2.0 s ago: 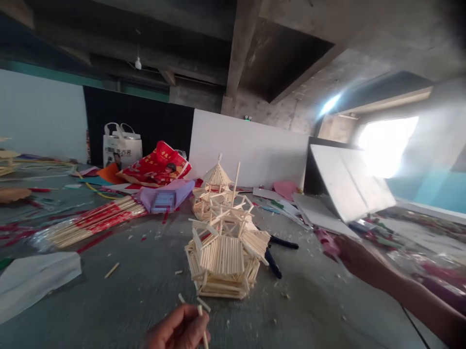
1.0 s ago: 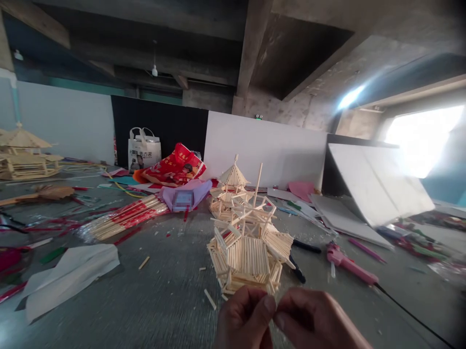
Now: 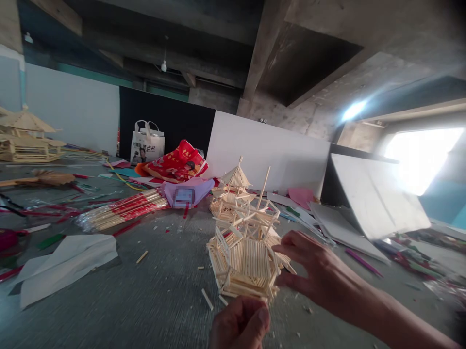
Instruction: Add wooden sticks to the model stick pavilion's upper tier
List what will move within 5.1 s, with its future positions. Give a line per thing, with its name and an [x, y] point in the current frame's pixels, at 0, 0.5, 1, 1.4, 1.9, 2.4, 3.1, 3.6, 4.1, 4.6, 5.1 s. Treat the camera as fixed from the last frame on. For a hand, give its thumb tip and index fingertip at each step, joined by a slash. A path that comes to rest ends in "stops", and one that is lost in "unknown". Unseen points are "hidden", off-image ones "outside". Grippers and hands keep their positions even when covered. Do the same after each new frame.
right hand: [282, 278]/[275, 259] [276, 274]/[268, 256] [274, 274]/[270, 259] [274, 278]/[269, 259] [278, 274]/[270, 258] [281, 274]/[271, 262] [284, 271]/[273, 258] [283, 273]/[277, 272] [283, 272]/[276, 264] [289, 270]/[272, 260] [298, 271]/[276, 254]

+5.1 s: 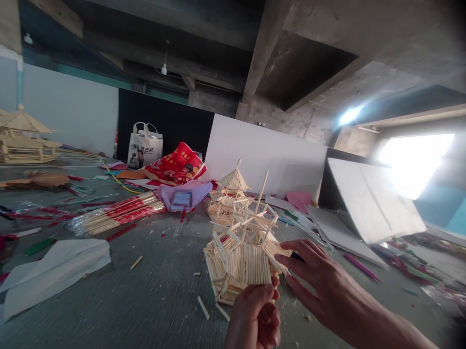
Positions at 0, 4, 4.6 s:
short wooden stick: [275, 275] hidden [275, 299]

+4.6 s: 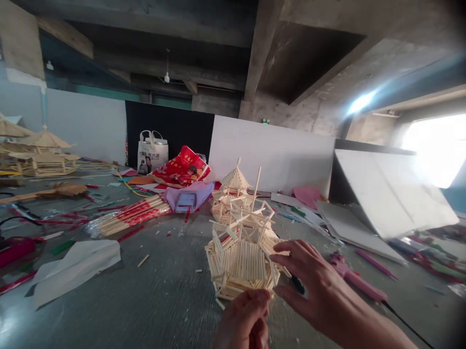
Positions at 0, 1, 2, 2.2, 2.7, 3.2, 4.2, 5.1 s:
short wooden stick: [269, 294] [271, 270] [270, 272] [270, 274] stops
left hand: [267, 293]/[267, 303] [265, 280]/[268, 294] [265, 273]/[272, 274] [267, 270]/[273, 278] [269, 272]/[271, 292] [266, 272]/[272, 288] [266, 271]/[272, 283] [265, 272]/[270, 281]
right hand: [284, 283]/[272, 261] [277, 279]/[265, 258] [279, 278]/[268, 266] [281, 278]/[271, 271] [284, 282]/[273, 274] stops

